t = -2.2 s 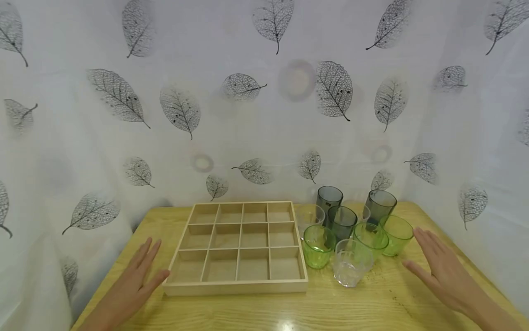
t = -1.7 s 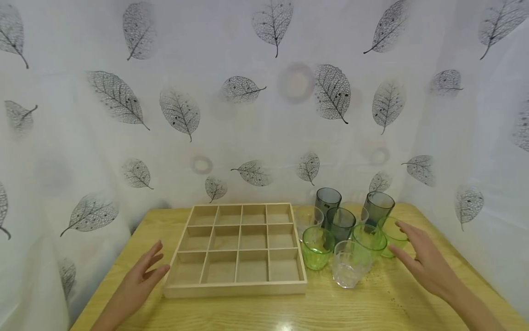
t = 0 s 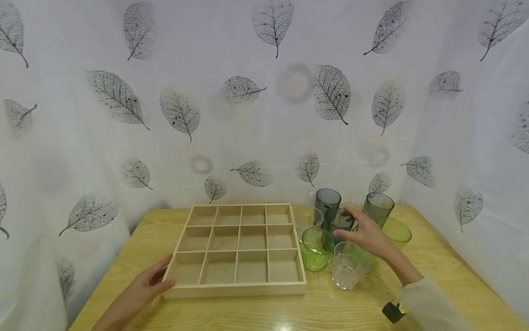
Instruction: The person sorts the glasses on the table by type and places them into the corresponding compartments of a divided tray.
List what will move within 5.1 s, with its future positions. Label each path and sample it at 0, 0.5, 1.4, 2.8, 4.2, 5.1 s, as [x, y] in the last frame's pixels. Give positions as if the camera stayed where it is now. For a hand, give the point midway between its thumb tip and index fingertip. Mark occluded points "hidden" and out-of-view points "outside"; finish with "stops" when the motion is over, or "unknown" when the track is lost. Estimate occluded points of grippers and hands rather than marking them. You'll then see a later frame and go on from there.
dark blue-gray glass: [341, 227] [342, 226] [333, 199] [252, 198] [227, 207] [228, 208]
right hand: [339, 220] [340, 217] [336, 184] [250, 184] [226, 198] [252, 193]

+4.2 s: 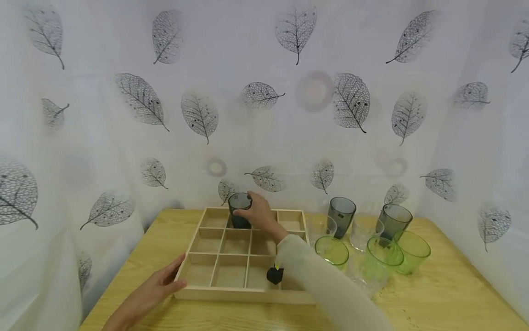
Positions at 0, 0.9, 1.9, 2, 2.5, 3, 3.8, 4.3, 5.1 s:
dark blue-gray glass: [393, 223] [393, 223] [393, 223] [393, 223] [393, 223] [393, 223] [393, 223] [395, 222] [403, 206]
right hand: [240, 201] [267, 198] [339, 202] [346, 202] [379, 208] [412, 215] [407, 215] [398, 213] [410, 192]

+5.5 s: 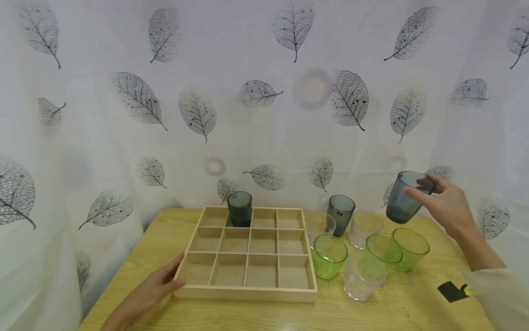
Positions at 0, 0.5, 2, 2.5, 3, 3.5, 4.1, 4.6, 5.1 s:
dark blue-gray glass: [407, 197] [386, 206] [278, 198] [268, 200] [265, 209] stops
right hand: [416, 181] [391, 187] [278, 183] [267, 188] [265, 200] [272, 196] [306, 194] [339, 192] [359, 195]

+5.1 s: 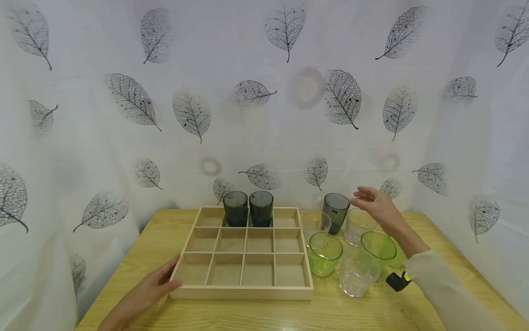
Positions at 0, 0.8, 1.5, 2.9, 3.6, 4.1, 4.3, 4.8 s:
dark blue-gray glass: [335, 212] [335, 212] [334, 212] [310, 183] [292, 192] [287, 202] [287, 204] [286, 208]
right hand: [353, 193] [340, 201] [336, 202] [316, 167] [294, 177] [289, 189] [289, 193] [294, 194]

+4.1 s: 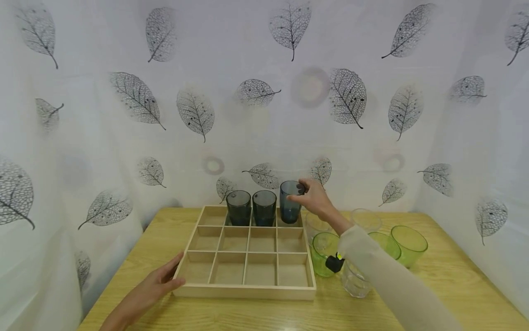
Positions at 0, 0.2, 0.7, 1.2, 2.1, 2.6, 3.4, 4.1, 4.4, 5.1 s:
green glass: [408, 246] [408, 246] [408, 246] [408, 246] [408, 246] [408, 246] [408, 246] [405, 246] [408, 245] [418, 226]
right hand: [292, 189] [292, 193] [297, 194] [316, 196] [364, 218] [403, 231] [426, 244] [413, 243] [416, 240] [433, 219]

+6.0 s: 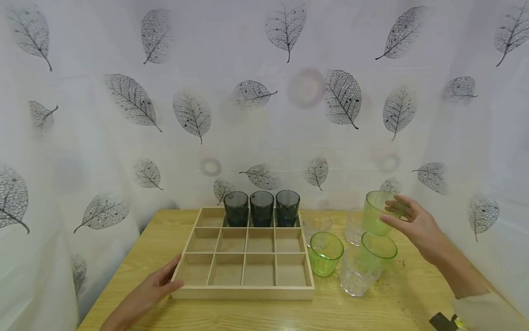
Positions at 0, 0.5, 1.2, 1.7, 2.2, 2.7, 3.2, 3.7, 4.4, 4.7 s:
green glass: [380, 213] [348, 212] [301, 216] [269, 222] [245, 224] [232, 226] [232, 237] stops
right hand: [389, 205] [354, 203] [304, 207] [271, 213] [247, 214] [234, 218] [234, 233] [238, 232] [273, 230] [294, 227]

